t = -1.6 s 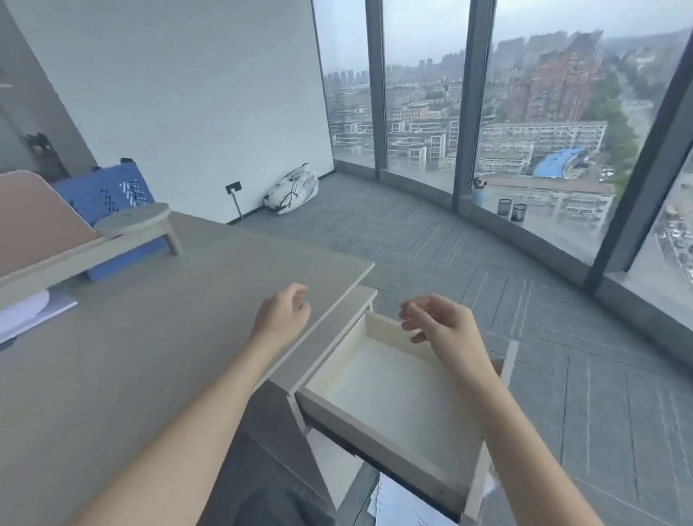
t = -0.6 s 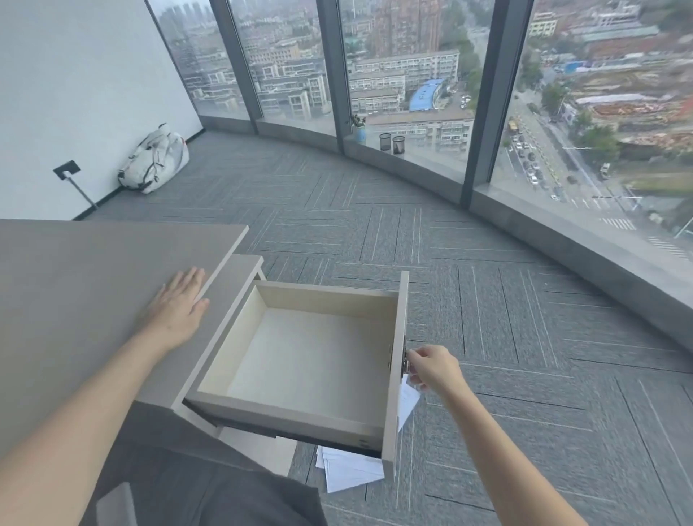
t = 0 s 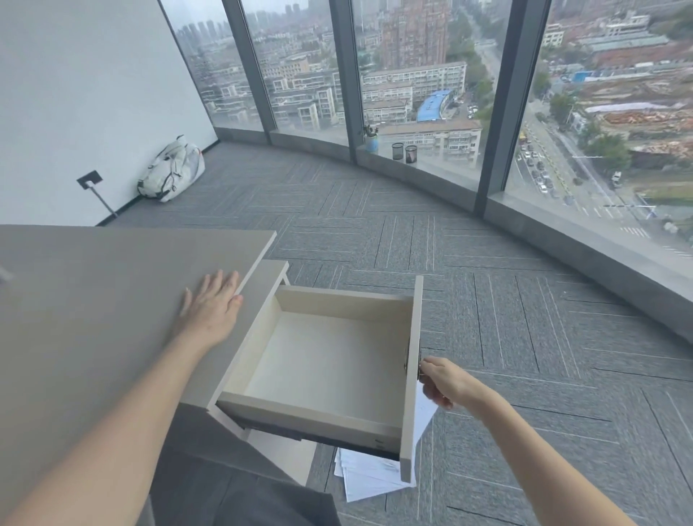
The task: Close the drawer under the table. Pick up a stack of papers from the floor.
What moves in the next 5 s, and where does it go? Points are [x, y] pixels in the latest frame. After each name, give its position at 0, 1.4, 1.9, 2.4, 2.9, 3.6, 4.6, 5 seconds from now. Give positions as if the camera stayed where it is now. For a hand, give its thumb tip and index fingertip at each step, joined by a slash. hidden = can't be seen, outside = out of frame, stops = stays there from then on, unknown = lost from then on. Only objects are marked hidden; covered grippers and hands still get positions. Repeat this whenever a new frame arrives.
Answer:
light wooden drawer: [328, 363] [274, 355] [267, 347] [264, 346] [264, 348] [259, 349] [264, 343] [264, 343]
left hand: [234, 294]/[232, 271] [236, 294]/[228, 270] [237, 293]/[229, 270] [237, 295]/[228, 270] [236, 295]/[228, 270] [241, 308]/[227, 270] [299, 327]/[301, 311] [345, 310]/[343, 303]
right hand: [427, 368]/[427, 381] [294, 355]/[292, 363] [274, 352]/[270, 361] [269, 352]/[265, 356] [273, 354]/[272, 361] [275, 349]/[273, 347] [373, 319]/[369, 327] [437, 303]/[430, 315]

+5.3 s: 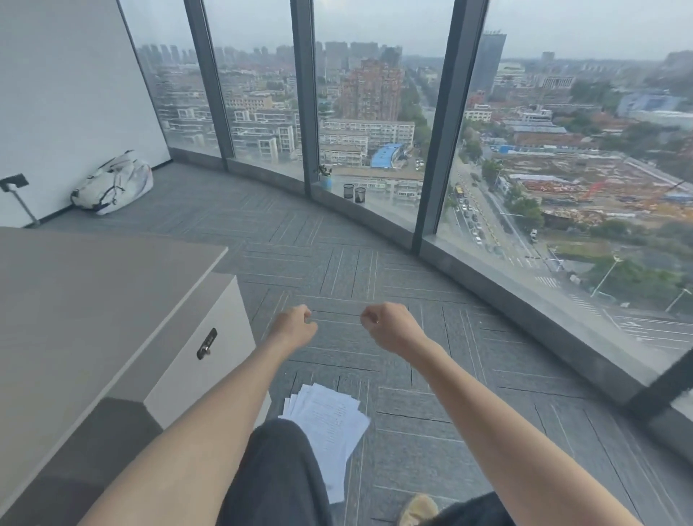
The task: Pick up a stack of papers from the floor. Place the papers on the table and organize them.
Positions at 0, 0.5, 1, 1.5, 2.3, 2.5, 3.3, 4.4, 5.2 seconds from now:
stack of printed white papers: [323, 432] [323, 432] [323, 432] [323, 432] [313, 436] [315, 438] [318, 437] [318, 290] outside
left hand: [311, 324]/[308, 316] [295, 349]/[294, 344] [291, 384]/[293, 381] [284, 428]/[278, 426] [284, 449]/[274, 448] [291, 444]/[281, 450] [294, 448]/[292, 446] [294, 293]/[296, 295] outside
right hand: [368, 316]/[364, 322] [345, 327]/[343, 332] [336, 365]/[334, 371] [339, 428]/[336, 433] [344, 445]/[340, 445] [346, 447]/[346, 447] [341, 438]/[352, 439] [348, 291]/[352, 291] outside

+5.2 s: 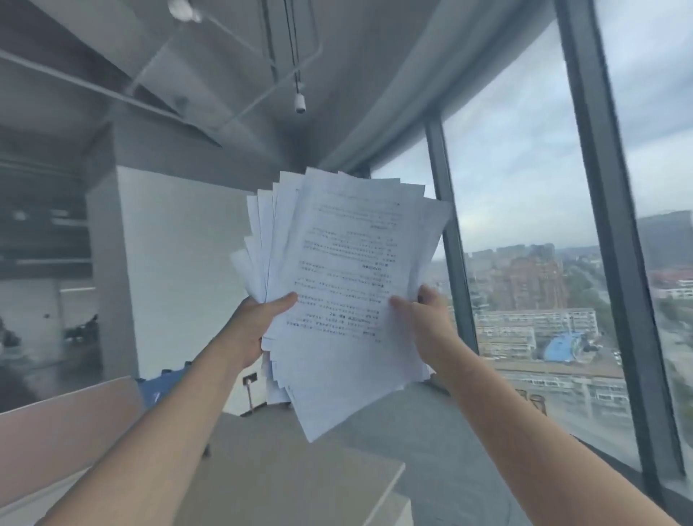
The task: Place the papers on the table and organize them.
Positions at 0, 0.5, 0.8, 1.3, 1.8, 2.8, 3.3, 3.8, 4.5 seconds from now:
stack of printed white papers: [341, 295] [160, 243] [41, 279] [3, 418] [25, 488] outside outside outside outside
left hand: [298, 299]/[301, 292] [88, 234]/[91, 229] outside outside outside outside outside outside outside
right hand: [393, 303]/[393, 295] [234, 257]/[235, 249] [139, 294]/[134, 282] [77, 421]/[85, 401] [90, 494]/[94, 472] [71, 510]/[93, 479] [65, 503]/[81, 484] [73, 478]/[85, 452] [78, 518]/[83, 502]

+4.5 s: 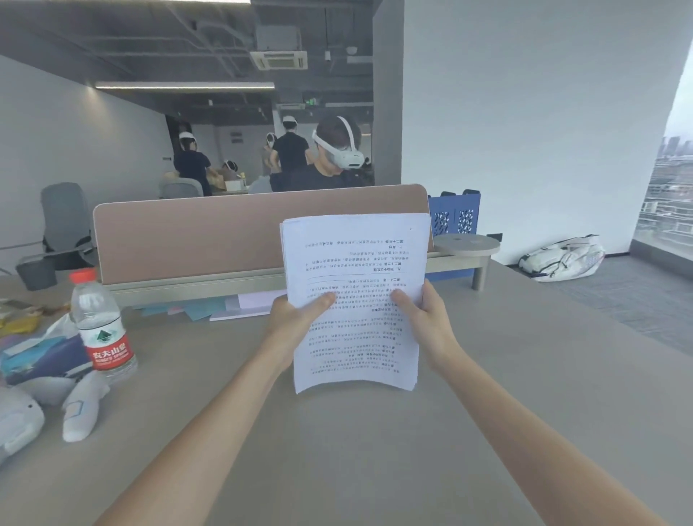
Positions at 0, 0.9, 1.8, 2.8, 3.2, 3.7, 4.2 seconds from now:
stack of printed white papers: [355, 302] [351, 301] [422, 328] [522, 322] [535, 321] [528, 322] [527, 322]
left hand: [335, 296]/[329, 295] [336, 329]/[335, 330] [387, 324]/[401, 333] [491, 316]/[492, 314] [503, 314]/[495, 310] [504, 318]/[498, 318] [505, 318]/[498, 318]
right hand: [395, 293]/[397, 282] [397, 337]/[390, 324] [472, 335]/[452, 324] [561, 314]/[546, 302] [566, 311]/[560, 304] [572, 311]/[568, 317] [570, 313]/[563, 317]

